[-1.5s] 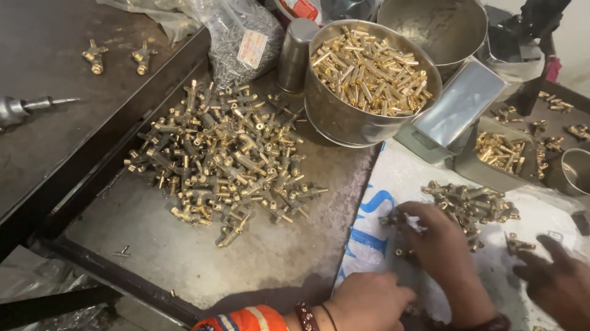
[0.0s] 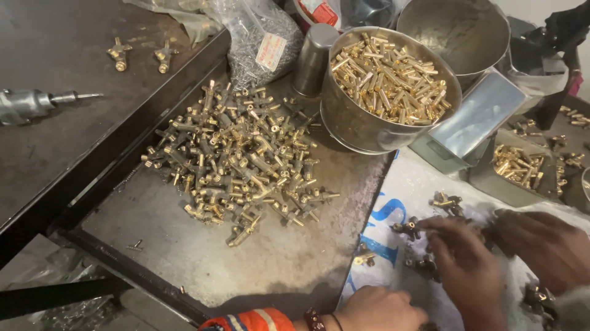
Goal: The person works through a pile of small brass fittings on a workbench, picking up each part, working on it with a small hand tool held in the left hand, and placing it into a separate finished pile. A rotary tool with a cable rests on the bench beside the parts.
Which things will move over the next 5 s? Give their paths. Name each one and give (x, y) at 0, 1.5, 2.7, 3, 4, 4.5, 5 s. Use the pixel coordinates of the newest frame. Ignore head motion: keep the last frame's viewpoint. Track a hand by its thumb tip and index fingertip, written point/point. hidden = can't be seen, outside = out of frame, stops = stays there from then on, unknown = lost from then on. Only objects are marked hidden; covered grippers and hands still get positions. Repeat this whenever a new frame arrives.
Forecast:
flat dark oval hand tool: hidden hidden (395, 316) (406, 306) outside outside outside
brass valve fitting: hidden hidden (398, 304) (406, 293) outside outside (449, 323)
left hand: (411, 327)/(409, 325) outside (385, 319)/(404, 309) (400, 317)/(423, 309) outside outside outside/(457, 319)
right hand: (430, 240)/(429, 223) (433, 254)/(440, 241) outside outside outside outside outside

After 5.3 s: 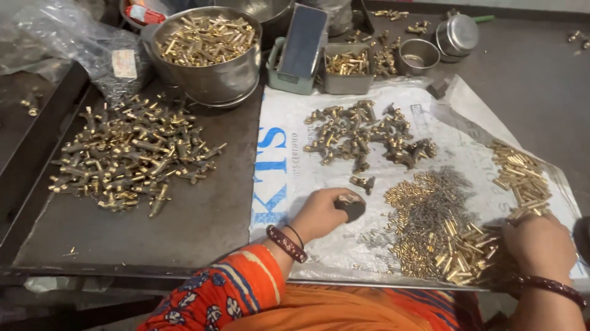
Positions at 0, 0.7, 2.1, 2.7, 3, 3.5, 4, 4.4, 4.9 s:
flat dark oval hand tool: (351, 209) (356, 232) (331, 189) (331, 192) (335, 201) (339, 208) (324, 190) (335, 208) (335, 208)
brass valve fitting: (348, 198) (357, 220) (333, 209) (333, 210) (335, 217) (336, 226) hidden hidden hidden
brass valve fitting: (362, 183) (362, 183) (362, 183) (362, 183) (362, 183) (362, 183) (352, 178) (335, 197) (329, 197)
left hand: (345, 212)/(356, 197) (354, 234)/(366, 221) (336, 187)/(339, 214) (331, 195)/(339, 204) (335, 204)/(339, 217) (339, 210)/(340, 222) (320, 190)/(335, 185) (331, 209)/(340, 190) (342, 206)/(338, 200)
right hand: (505, 224)/(519, 223) (380, 212)/(377, 207) (364, 207)/(361, 196) (342, 219)/(344, 210) (343, 220)/(344, 214) (343, 228)/(347, 222) (356, 192)/(352, 179) (357, 206)/(354, 194) (350, 238)/(347, 226)

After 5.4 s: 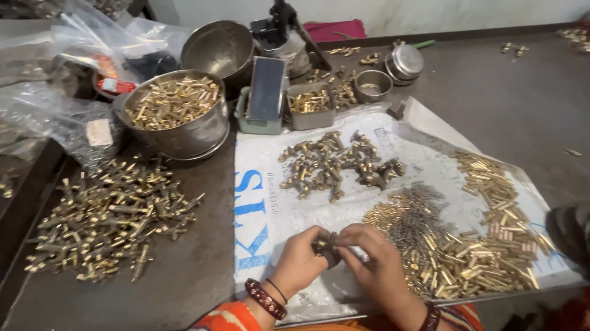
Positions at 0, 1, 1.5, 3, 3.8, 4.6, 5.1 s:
flat dark oval hand tool: (327, 253) (328, 246) (338, 256) (331, 236) (322, 230) (303, 219) (316, 236)
brass valve fitting: (326, 244) (320, 236) (344, 242) (327, 256) (321, 258) hidden hidden
brass valve fitting: hidden hidden hidden hidden hidden (289, 217) (310, 226)
left hand: (338, 255)/(330, 241) (321, 247)/(332, 240) (337, 259)/(350, 249) (331, 237)/(340, 246) (324, 234)/(336, 247) (304, 219)/(302, 215) (311, 236)/(312, 219)
right hand: (340, 252)/(342, 242) (472, 191)/(477, 184) (357, 239)/(351, 231) (365, 225)/(365, 220) (338, 246)/(339, 238) (304, 289)/(306, 280) (347, 234)/(341, 229)

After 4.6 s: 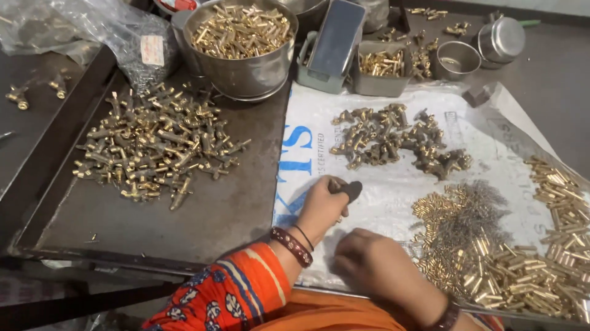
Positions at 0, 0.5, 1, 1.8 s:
flat dark oval hand tool: (349, 191) (364, 213) (368, 216) (376, 239)
brass valve fitting: (336, 186) (359, 201) (365, 207) (377, 228)
left hand: (352, 192)/(349, 187) (358, 211)/(363, 195) (367, 222)/(370, 210) (372, 243)/(381, 232)
right hand: (339, 261)/(341, 253) (397, 220)/(390, 212) (447, 219)/(445, 209) (414, 235)/(411, 222)

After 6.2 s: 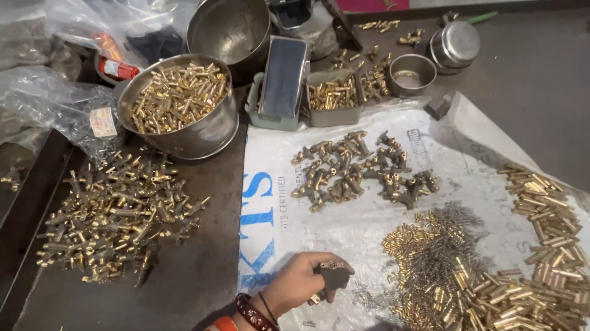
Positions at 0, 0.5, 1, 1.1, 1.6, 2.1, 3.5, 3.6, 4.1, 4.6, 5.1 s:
flat dark oval hand tool: (335, 278) (338, 270) (358, 247) (359, 251) (340, 242) (362, 257) (359, 258) (359, 260) (350, 236) (355, 205) (356, 214)
brass valve fitting: (334, 266) (337, 259) (357, 237) (357, 241) (340, 232) (364, 246) (360, 247) (361, 249) (342, 256) (352, 232) (353, 240)
bunch of small brass pins: hidden hidden (503, 254) (453, 220) hidden hidden hidden hidden hidden hidden hidden
left hand: (335, 276)/(351, 270) (339, 270)/(355, 266) (358, 250)/(372, 241) (359, 254)/(371, 243) (342, 242)/(355, 232) (360, 261)/(372, 245) (354, 262)/(363, 252) (353, 265)/(362, 256) (354, 237)/(363, 246) (359, 214)/(369, 223) (353, 222)/(361, 228)

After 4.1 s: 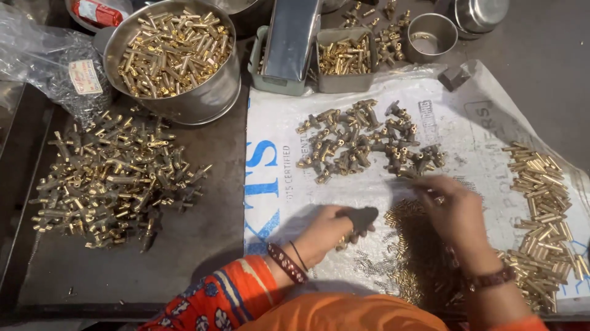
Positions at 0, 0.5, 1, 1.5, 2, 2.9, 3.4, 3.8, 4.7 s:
flat dark oval hand tool: (360, 218) (367, 186) (365, 193) (361, 191) (365, 198) (364, 201) (372, 208) (371, 212) (359, 224)
brass valve fitting: (350, 238) (362, 214) (363, 223) (363, 216) (365, 225) (363, 228) (364, 230) (356, 236) hidden
brass valve fitting: hidden hidden hidden hidden hidden hidden hidden (423, 163) (357, 212)
left hand: (365, 220)/(372, 229) (371, 196)/(380, 205) (363, 201)/(369, 207) (362, 198)/(374, 202) (364, 203)/(375, 207) (361, 205)/(368, 210) (363, 212)/(371, 217) (373, 216)/(381, 219) (367, 224)/(376, 211)
right hand: (411, 200)/(407, 191) (396, 204)/(396, 194) (379, 219)/(381, 207) (380, 214)/(384, 203) (386, 217)/(391, 207) (378, 225)/(382, 214) (385, 223)/(389, 217) (411, 176)/(418, 161) (410, 181)/(418, 176)

